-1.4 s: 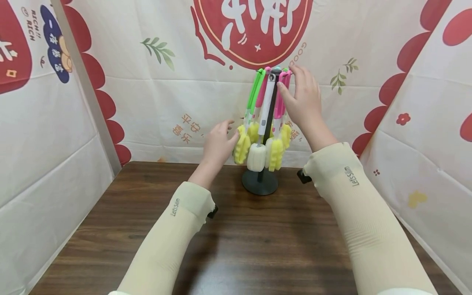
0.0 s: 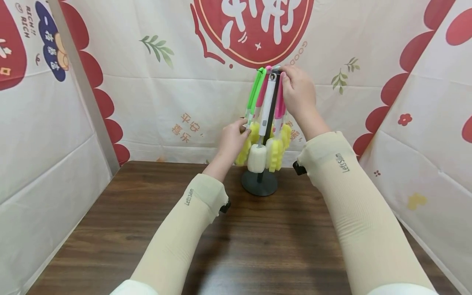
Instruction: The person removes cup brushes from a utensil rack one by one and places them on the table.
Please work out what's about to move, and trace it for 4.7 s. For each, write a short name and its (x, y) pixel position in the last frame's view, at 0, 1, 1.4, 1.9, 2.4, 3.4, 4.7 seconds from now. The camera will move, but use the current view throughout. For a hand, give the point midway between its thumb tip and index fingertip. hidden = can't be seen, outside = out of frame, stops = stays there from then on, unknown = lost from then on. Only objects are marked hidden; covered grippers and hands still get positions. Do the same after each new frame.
green-handled yellow sponge brush: (249, 118) (246, 114) (242, 114) (235, 118) (231, 126) (193, 156) (148, 182)
left hand: (257, 125) (253, 122) (247, 121) (242, 125) (237, 135) (201, 160) (156, 184)

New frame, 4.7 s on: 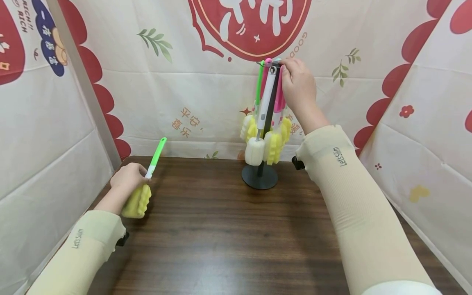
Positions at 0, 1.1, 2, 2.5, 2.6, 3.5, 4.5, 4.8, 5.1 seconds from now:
green-handled yellow sponge brush: (148, 177) (129, 191) (130, 192) (126, 194) stops
white-handled white sponge brush: (263, 117) (263, 117) (263, 117) (263, 117) (263, 117) (263, 117) (254, 117) stops
left hand: (157, 179) (137, 194) (137, 195) (141, 173) (146, 170) (198, 154) (240, 146) (249, 140) (254, 134)

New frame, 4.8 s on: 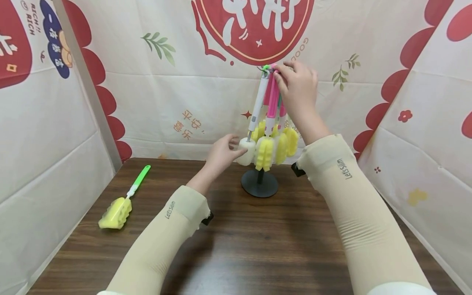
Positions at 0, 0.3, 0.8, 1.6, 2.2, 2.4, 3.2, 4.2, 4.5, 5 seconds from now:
white-handled white sponge brush: (254, 120) (254, 120) (255, 121) (254, 121) (252, 119) (251, 119) (241, 124) (216, 140) (208, 144) (195, 160)
left hand: (251, 143) (256, 137) (259, 136) (258, 139) (257, 136) (256, 136) (246, 141) (221, 157) (213, 162) (199, 175)

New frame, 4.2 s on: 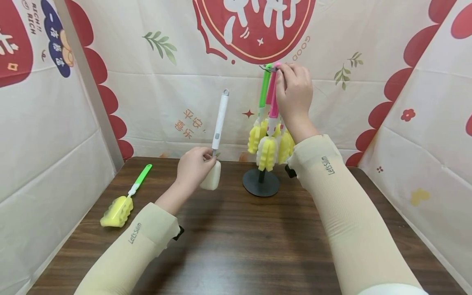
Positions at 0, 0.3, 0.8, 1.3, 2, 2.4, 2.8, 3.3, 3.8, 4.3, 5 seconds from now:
white-handled white sponge brush: (217, 139) (211, 143) (208, 160) (189, 169) (171, 182) (166, 185) (164, 189) (165, 192) (165, 193) (164, 193) (153, 188)
left hand: (222, 156) (214, 162) (200, 175) (183, 184) (167, 195) (160, 197) (159, 200) (158, 202) (159, 201) (159, 200) (165, 182)

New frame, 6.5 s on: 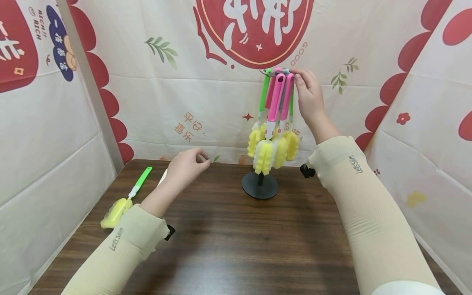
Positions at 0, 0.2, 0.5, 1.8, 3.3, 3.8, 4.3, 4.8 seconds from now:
pink-handled yellow and white sponge brush: (271, 125) (271, 125) (271, 125) (260, 125) (261, 125) (258, 125) (258, 124) (255, 123)
left hand: (217, 161) (220, 161) (225, 160) (244, 147) (262, 149) (259, 148) (258, 148) (255, 147)
right hand: (300, 73) (300, 74) (300, 74) (290, 74) stops

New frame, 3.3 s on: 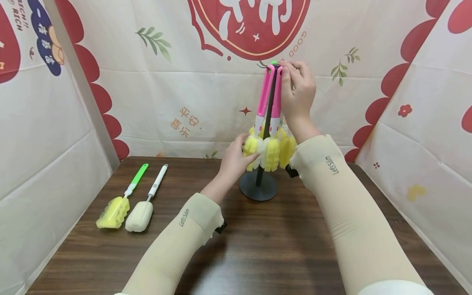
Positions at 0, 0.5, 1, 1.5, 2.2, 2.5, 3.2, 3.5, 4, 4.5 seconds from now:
pink-handled yellow and white sponge brush: (259, 120) (257, 120) (256, 118) (253, 117) (240, 117) (232, 120) (218, 138) (208, 151) (193, 166) (185, 183)
left hand: (261, 144) (258, 143) (256, 143) (253, 142) (246, 142) (236, 147) (221, 160) (211, 168) (196, 180) (187, 193)

